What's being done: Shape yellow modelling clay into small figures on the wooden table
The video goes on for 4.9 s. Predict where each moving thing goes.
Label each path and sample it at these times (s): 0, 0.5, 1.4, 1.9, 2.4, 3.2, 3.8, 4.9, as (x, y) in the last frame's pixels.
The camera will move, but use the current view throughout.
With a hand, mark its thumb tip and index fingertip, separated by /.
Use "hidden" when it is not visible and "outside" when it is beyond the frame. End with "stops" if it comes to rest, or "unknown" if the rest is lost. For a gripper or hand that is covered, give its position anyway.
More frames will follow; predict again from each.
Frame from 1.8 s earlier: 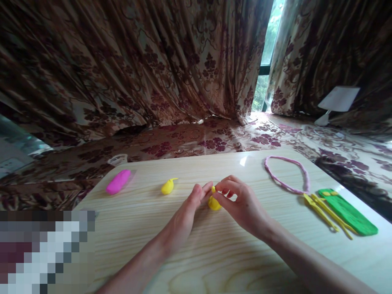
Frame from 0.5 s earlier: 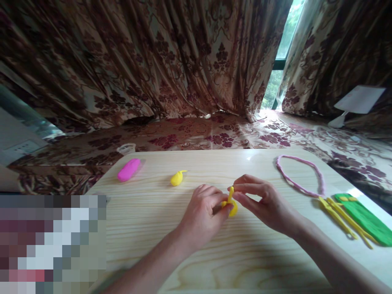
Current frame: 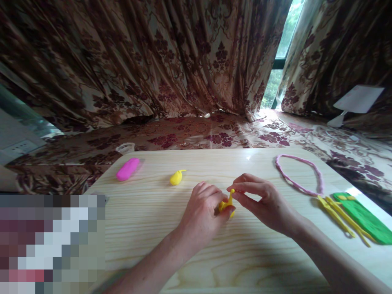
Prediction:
yellow clay figure with round base and stem: (229, 204) (229, 205) (230, 205) (231, 204) (231, 207) (231, 207) (233, 212) (236, 213)
left hand: (233, 208)/(232, 206) (234, 207)/(232, 207) (233, 208)/(233, 207) (231, 205)/(232, 207) (228, 211)/(236, 209) (230, 211)/(234, 212) (194, 157)/(211, 147) (222, 151)/(231, 150)
right hand: (236, 195)/(227, 195) (231, 202)/(231, 206) (232, 202)/(227, 198) (245, 183)/(231, 180) (235, 205)/(229, 204) (234, 202)/(228, 200) (260, 155)/(242, 146) (240, 157)/(234, 148)

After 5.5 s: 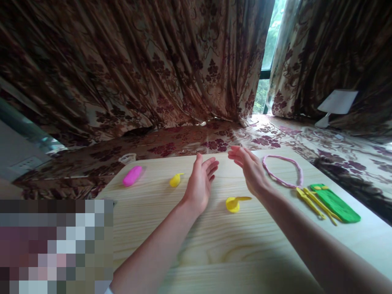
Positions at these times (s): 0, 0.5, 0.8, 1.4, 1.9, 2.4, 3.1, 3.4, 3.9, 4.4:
yellow clay figure with round base and stem: (234, 203) (242, 198) (233, 189) (216, 194) (217, 196) stops
left hand: (200, 158)/(218, 158) (247, 209)/(244, 190) (228, 188)/(231, 182) (217, 200)/(218, 194) (220, 201)/(221, 199) (221, 203)/(222, 196) (221, 203)/(224, 197) (221, 204)/(222, 198) stops
right hand: (239, 149)/(230, 148) (249, 191)/(240, 185) (245, 170)/(237, 168) (216, 185)/(214, 188) (223, 189)/(218, 187) (221, 192)/(218, 196) (220, 197)/(219, 197) (220, 192)/(216, 194) (220, 192)/(215, 193) (221, 186)/(215, 186)

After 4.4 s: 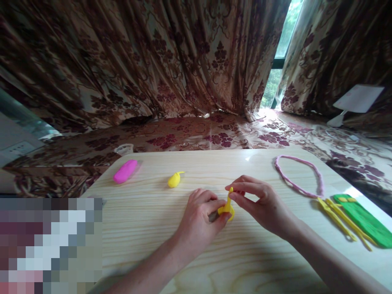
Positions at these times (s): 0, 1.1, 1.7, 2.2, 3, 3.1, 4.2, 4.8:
left hand: (229, 213)/(230, 209) (222, 211)/(229, 210) (216, 204)/(223, 198) (217, 205)/(226, 201) (223, 206)/(225, 206) (225, 206)/(226, 202) (229, 199)/(231, 201) (229, 198)/(231, 195)
right hand: (232, 196)/(225, 194) (229, 204)/(227, 209) (233, 205)/(227, 209) (232, 204)/(224, 207) (233, 207)/(227, 211) (233, 206)/(228, 211) (233, 205)/(232, 213) (233, 205)/(231, 213)

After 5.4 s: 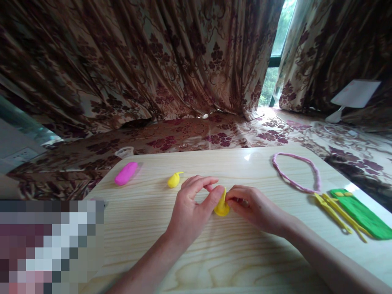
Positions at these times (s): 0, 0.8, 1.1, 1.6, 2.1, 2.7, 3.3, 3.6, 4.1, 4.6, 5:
left hand: (222, 188)/(222, 182) (225, 200)/(222, 194) (212, 188)/(221, 191) (225, 212)/(236, 206) (226, 204)/(224, 208) (228, 206)/(222, 214) (229, 206)/(224, 212) (229, 207)/(230, 210) (229, 207)/(230, 213) (228, 210)/(232, 211) (232, 212)/(236, 208)
right hand: (232, 202)/(227, 208) (233, 202)/(226, 205) (229, 207)/(223, 200) (230, 212)/(224, 205) (233, 193)/(227, 191) (227, 202)/(226, 205) (228, 204)/(226, 207) (230, 206)/(222, 197) (230, 206)/(229, 210) (230, 204)/(224, 204) (232, 201)/(224, 197)

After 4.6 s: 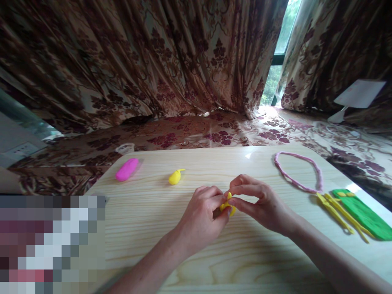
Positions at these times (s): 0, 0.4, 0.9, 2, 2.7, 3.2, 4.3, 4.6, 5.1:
right hand: (232, 202)/(225, 202) (234, 199)/(225, 195) (234, 201)/(230, 204) (236, 200)/(229, 197) (230, 203)/(229, 204) (229, 201)/(227, 203) (230, 196)/(225, 195) (233, 192)/(225, 192) (231, 198)/(226, 195)

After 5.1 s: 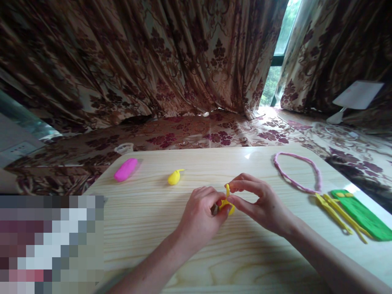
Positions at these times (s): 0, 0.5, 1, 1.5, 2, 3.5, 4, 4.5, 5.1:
yellow clay lump: (174, 177) (174, 177) (174, 177) (174, 177) (174, 177) (176, 177) (190, 229) outside outside
left hand: (227, 206)/(227, 208) (228, 206)/(229, 207) (228, 206)/(230, 206) (230, 208)/(227, 208) (224, 209)/(230, 207) (177, 174)/(174, 169) (194, 232)/(197, 213) outside outside/(224, 273)
right hand: (231, 199)/(226, 195) (231, 197)/(226, 198) (233, 194)/(225, 192) (231, 199)/(227, 201) (241, 204)/(233, 202) (227, 207)/(226, 210) (253, 253)/(239, 227) outside outside

